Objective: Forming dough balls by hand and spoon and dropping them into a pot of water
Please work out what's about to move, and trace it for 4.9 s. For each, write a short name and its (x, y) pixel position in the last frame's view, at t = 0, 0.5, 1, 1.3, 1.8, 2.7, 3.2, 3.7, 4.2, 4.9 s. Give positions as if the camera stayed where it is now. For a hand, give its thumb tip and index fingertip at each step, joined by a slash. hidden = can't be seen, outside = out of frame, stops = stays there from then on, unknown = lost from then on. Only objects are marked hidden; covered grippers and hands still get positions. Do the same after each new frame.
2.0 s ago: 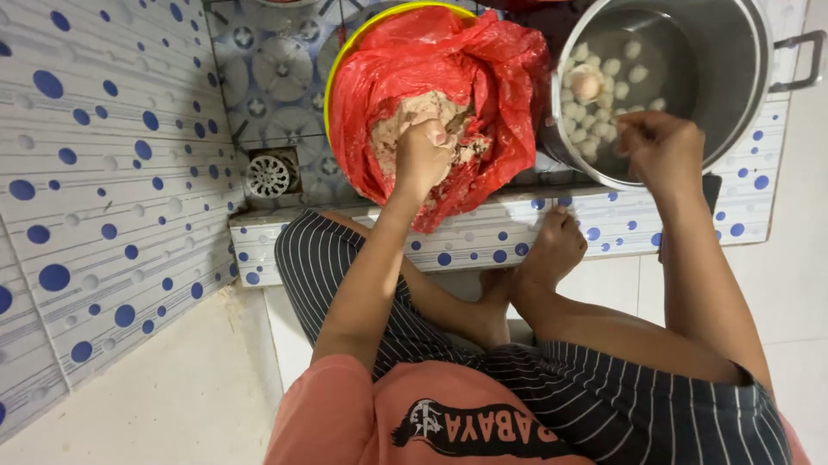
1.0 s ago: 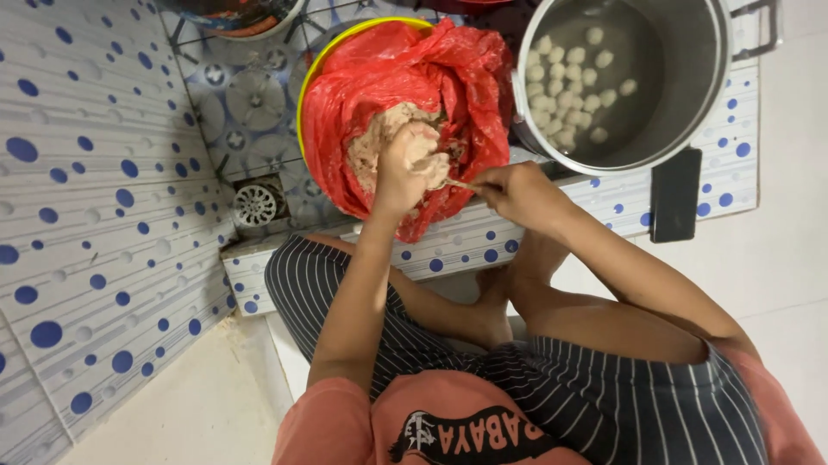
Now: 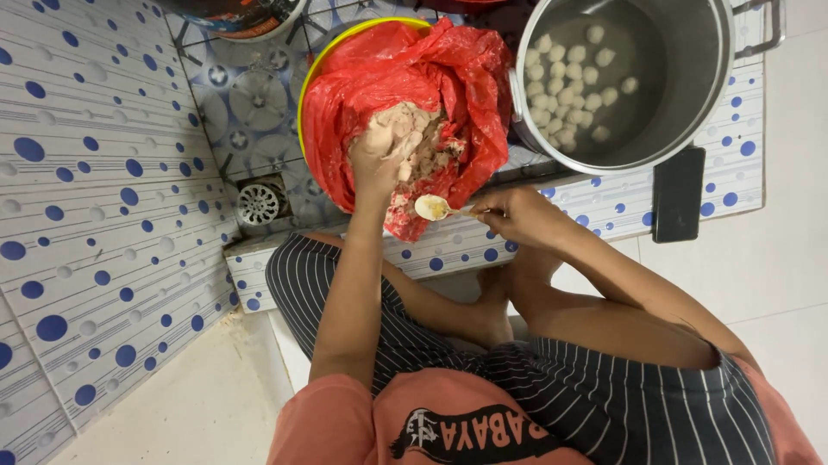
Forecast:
small spoon with gold handle: (450, 211) (452, 210) (453, 204) (452, 204) (451, 204) (461, 187) (431, 136) (425, 156) (542, 91) (503, 117)
beige dough mass: (404, 137) (406, 135) (405, 135) (402, 138) (385, 140) stops
dough ball: hidden hidden hidden hidden (380, 146) (375, 146) (399, 150) (406, 149) (525, 76) hidden
left hand: (419, 135)/(397, 122) (400, 143)/(398, 123) (424, 147)/(395, 139) (390, 131)/(388, 131) (410, 153)/(397, 146) (416, 147)/(395, 152) (440, 161)/(421, 140) (432, 160)/(417, 140) (420, 148)/(413, 157) (430, 141)/(404, 144)
right hand: (480, 217)/(470, 214) (485, 215)/(474, 212) (486, 211)/(474, 207) (484, 212)/(473, 209) (485, 212)/(473, 209) (497, 201)/(482, 192) (483, 164)/(464, 151) (465, 177)/(452, 170) (573, 120)/(567, 111) (536, 144)/(525, 138)

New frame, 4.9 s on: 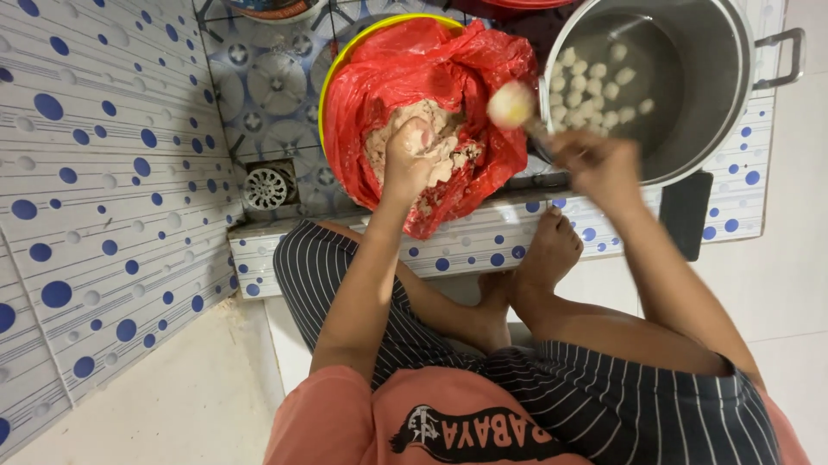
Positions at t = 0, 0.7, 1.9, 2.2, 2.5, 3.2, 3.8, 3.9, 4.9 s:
small spoon with gold handle: (528, 123) (470, 183) (488, 170) (487, 171) (486, 170) (488, 168) (494, 158) (500, 142) (454, 157)
dough ball: hidden hidden (411, 140) hidden hidden hidden (412, 138) (414, 140) (432, 151)
left hand: (454, 139)/(429, 140) (453, 135)/(440, 130) (439, 146)/(428, 140) (438, 144)/(427, 140) (438, 147)/(424, 120) (438, 140)/(435, 138) (442, 146)/(428, 141) (442, 153)/(430, 147) (458, 161)/(431, 125)
right hand: (557, 152)/(548, 146) (505, 193)/(492, 186) (521, 192)/(512, 182) (520, 193)/(511, 183) (519, 193)/(510, 185) (521, 191)/(512, 181) (527, 183)/(518, 174) (536, 170)/(526, 160) (483, 178)/(472, 170)

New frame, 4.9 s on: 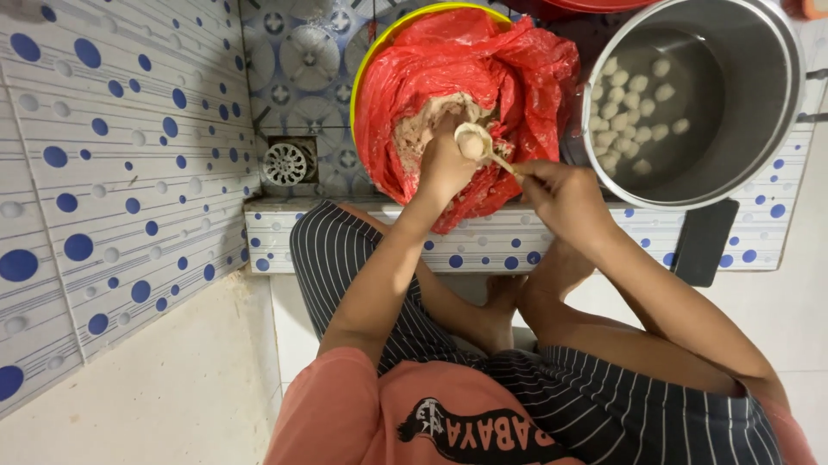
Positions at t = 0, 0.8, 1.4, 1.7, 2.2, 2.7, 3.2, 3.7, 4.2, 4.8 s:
small spoon with gold handle: (492, 155) (635, 120) (507, 170) (513, 180) (530, 159) (553, 153) (563, 156) (654, 121) (638, 115) (657, 127)
beige dough mass: (432, 128) (432, 128) (432, 128) (432, 128) (439, 130) (440, 129) (446, 129) (454, 129) stops
left hand: (490, 160)/(466, 120) (464, 150)/(460, 145) (481, 143)/(470, 124) (505, 161)/(508, 152) (442, 123)/(439, 117) (434, 128)/(444, 92) (435, 132)/(448, 107) (439, 134)/(450, 133) (455, 117)/(451, 110) (467, 126)/(450, 102)
right hand: (519, 179)/(509, 170) (657, 134)/(653, 125) (536, 187)/(525, 177) (531, 188)/(524, 178) (572, 181)/(561, 172) (586, 177)/(577, 172) (598, 182)/(589, 177) (671, 150)/(668, 140) (660, 142)/(651, 136) (677, 152)/(670, 142)

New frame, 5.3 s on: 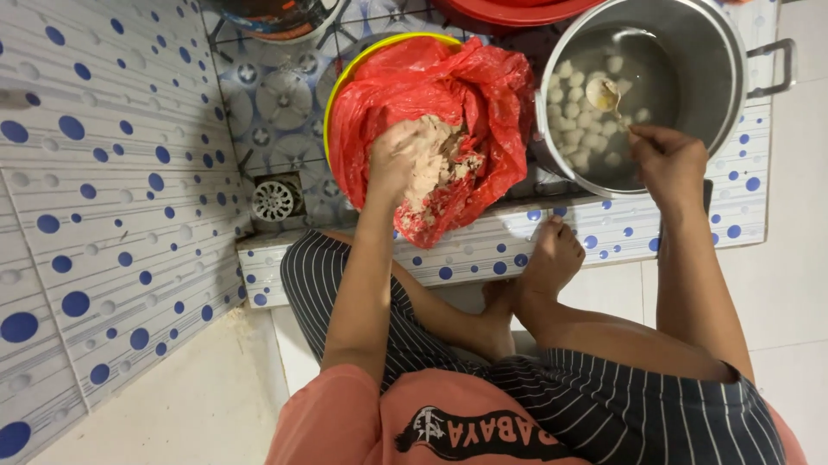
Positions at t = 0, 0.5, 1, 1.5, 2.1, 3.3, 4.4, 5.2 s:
small spoon with gold handle: (615, 110) (607, 103) (605, 102) (603, 99) (596, 99) (579, 104) (480, 130) (486, 160)
dough ball: hidden (401, 138) hidden hidden (421, 129) (434, 131) (448, 148) (467, 149)
left hand: (426, 140)/(428, 132) (437, 145)/(423, 134) (439, 148)/(431, 131) (409, 122)/(420, 153) (466, 137)/(439, 145) (461, 141)/(452, 118) (478, 162)/(465, 147) (452, 168)/(456, 155)
right hand: (631, 135)/(630, 128) (624, 132)/(622, 126) (623, 132)/(620, 126) (622, 130)/(621, 125) (615, 131)/(613, 126) (602, 138)/(600, 129) (537, 165)/(517, 144) (520, 186)/(510, 177)

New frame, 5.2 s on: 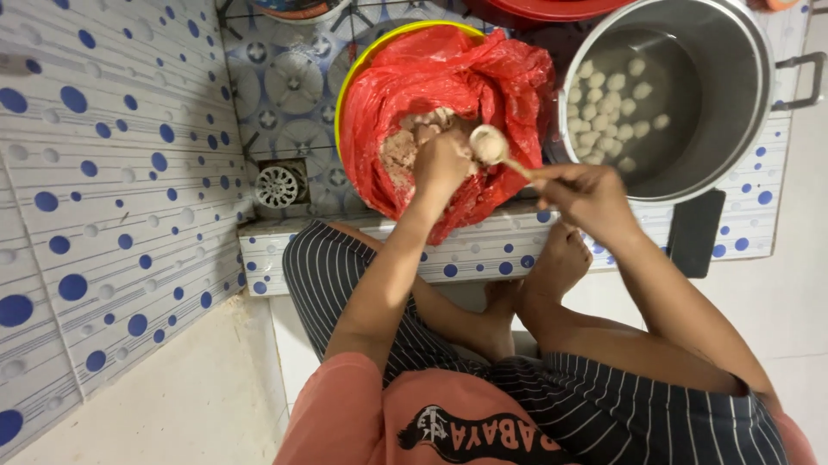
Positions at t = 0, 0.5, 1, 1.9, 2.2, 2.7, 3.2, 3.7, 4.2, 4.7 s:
small spoon with gold handle: (506, 160) (619, 128) (637, 124) (633, 122) (634, 124) (635, 119) (648, 107) (645, 106) (640, 105) (639, 103)
beige dough mass: (419, 146) (419, 146) (434, 145) (448, 145) (445, 145) (439, 145) (447, 145) (446, 154) (425, 155) (425, 155)
dough ball: (486, 147) (612, 115) hidden hidden hidden hidden hidden hidden hidden hidden
left hand: (466, 165)/(471, 151) (439, 153)/(444, 140) (433, 156)/(466, 138) (442, 134)/(439, 116) (426, 113)/(422, 86) (438, 132)/(440, 131) (438, 136)/(447, 119) (471, 146)/(465, 128) (473, 134)/(465, 137) (474, 149)/(463, 133)
right hand: (539, 189)/(529, 179) (639, 149)/(624, 140) (654, 148)/(645, 137) (653, 150)/(647, 140) (650, 151)/(650, 143) (651, 147)/(648, 142) (662, 137)/(660, 133) (659, 137)/(655, 133) stops

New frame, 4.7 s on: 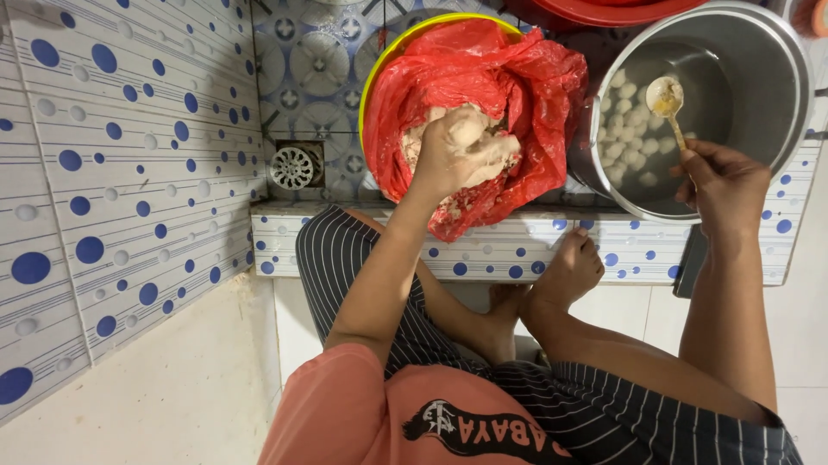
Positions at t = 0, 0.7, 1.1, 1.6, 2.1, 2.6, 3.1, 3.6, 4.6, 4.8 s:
small spoon with gold handle: (671, 116) (668, 114) (652, 111) (534, 131) (516, 154) (620, 127) (675, 121) (656, 137) (695, 118) (691, 123)
beige dough mass: (455, 151) (455, 151) (455, 151) (455, 151) (455, 151) (455, 151) (486, 133) (514, 136) (504, 142) (507, 147)
dough ball: (466, 129) (468, 135) (476, 138) (488, 143) (493, 143) (606, 104) hidden hidden hidden hidden
left hand: (500, 147)/(491, 130) (497, 143)/(489, 127) (505, 133)/(498, 133) (510, 150)/(495, 137) (502, 161)/(497, 146) (478, 147)/(483, 136) (474, 150)/(470, 129) (464, 165)/(453, 150) (452, 143)/(462, 108) (479, 121)/(476, 117)
right hand: (684, 151)/(682, 144) (680, 149)/(678, 145) (670, 147)/(667, 138) (580, 175)/(566, 162) (542, 180)/(534, 170) (642, 165)/(634, 150) (689, 141)/(684, 133) (676, 155)/(669, 146) (703, 150)/(702, 146) (700, 152)/(696, 148)

